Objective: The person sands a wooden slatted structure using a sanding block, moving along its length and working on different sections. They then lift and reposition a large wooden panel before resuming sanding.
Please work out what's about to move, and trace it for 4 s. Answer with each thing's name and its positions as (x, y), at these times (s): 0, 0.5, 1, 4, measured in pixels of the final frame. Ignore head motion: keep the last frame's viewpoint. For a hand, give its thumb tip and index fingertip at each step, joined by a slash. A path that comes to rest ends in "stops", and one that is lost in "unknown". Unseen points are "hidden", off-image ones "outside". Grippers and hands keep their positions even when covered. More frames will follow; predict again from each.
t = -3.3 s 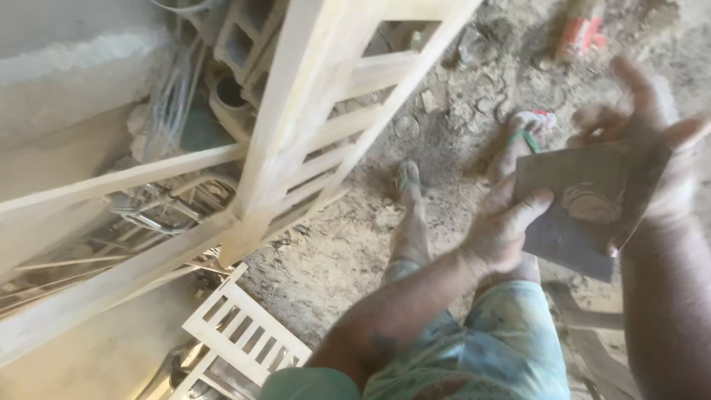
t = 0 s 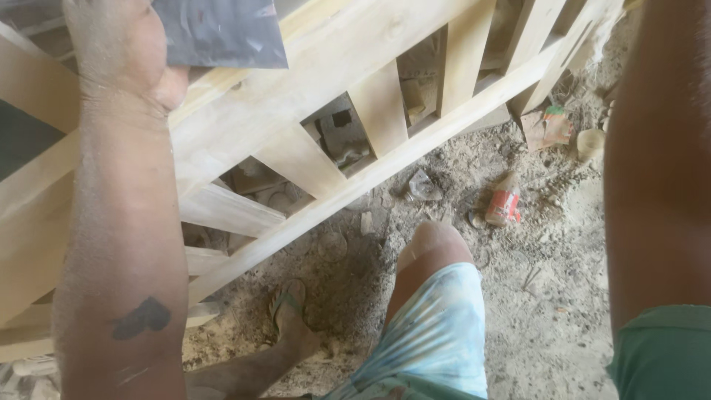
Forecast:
square metal plate with putty: (220, 24) (240, 88) (263, 159) hidden

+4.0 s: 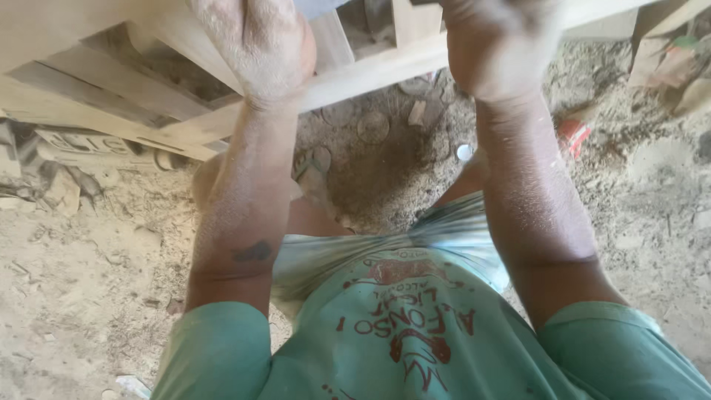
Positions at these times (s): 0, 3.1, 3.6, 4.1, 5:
square metal plate with putty: hidden outside outside outside (138, 62)
thin flat metal scraper: hidden outside hidden hidden (349, 90)
right hand: (442, 18)/outside outside unknown

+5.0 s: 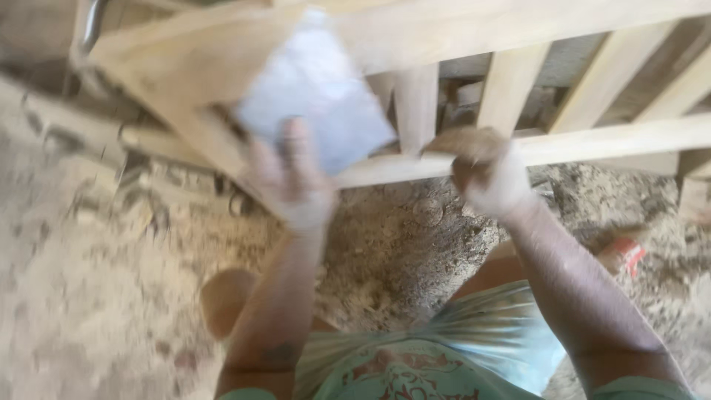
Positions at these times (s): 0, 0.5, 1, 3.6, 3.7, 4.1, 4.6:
square metal plate with putty: (315, 98) (135, 40) (152, 55) (147, 50) (147, 48) (154, 45) (155, 40)
thin flat metal scraper: (458, 144) hidden hidden hidden (375, 54) (382, 59) (334, 87)
left hand: (292, 126)/(287, 125) (124, 19)/(138, 20) (135, 36)/(135, 46) (129, 31)/(138, 38) (127, 30)/(138, 36) (134, 29)/(142, 32) (138, 29)/(131, 35)
right hand: (461, 134)/(438, 137) (605, 31)/(603, 5) (479, 39)/(483, 8) unknown

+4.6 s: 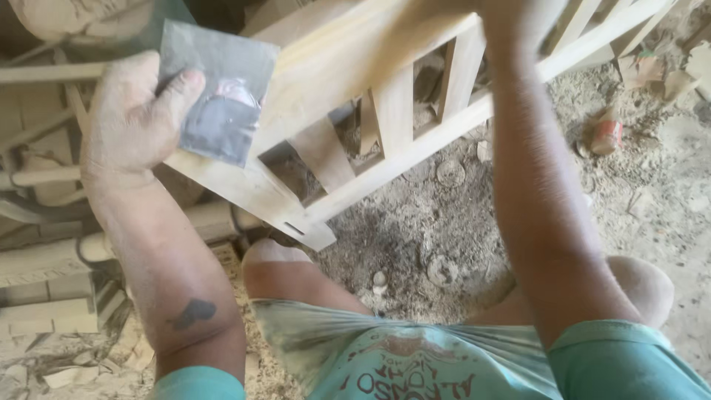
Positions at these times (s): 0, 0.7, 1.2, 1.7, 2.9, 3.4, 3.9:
square metal plate with putty: (218, 94) (329, 112) (445, 185) (349, 156) (182, 96) (183, 104) (192, 96)
thin flat metal scraper: (447, 70) (414, 140) (494, 179) (462, 177) (427, 21) (411, 27) (394, 33)
left hand: (200, 88)/(182, 101) (307, 143)/(284, 121) (409, 168)/(428, 143) (338, 165)/(348, 169) (143, 66)/(151, 90) (137, 79)/(142, 82) (153, 65)/(162, 77)

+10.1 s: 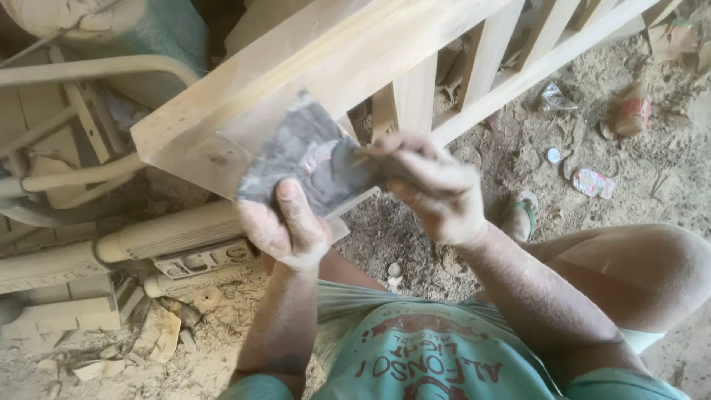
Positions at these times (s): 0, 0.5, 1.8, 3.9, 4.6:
square metal plate with putty: (306, 161) (419, 255) (109, 157) (185, 164) (179, 159)
thin flat metal scraper: (394, 172) (474, 204) (444, 101) (376, 85) (438, 36)
left hand: (288, 182)/(283, 174) (386, 231)/(399, 206) (36, 120)/(62, 111) (133, 152)/(149, 139) (123, 145)/(153, 148)
right hand: (399, 186)/(394, 157) (475, 156)/(433, 143) (464, 77)/(449, 72) (373, 55)/(370, 46) outside/(455, 11)

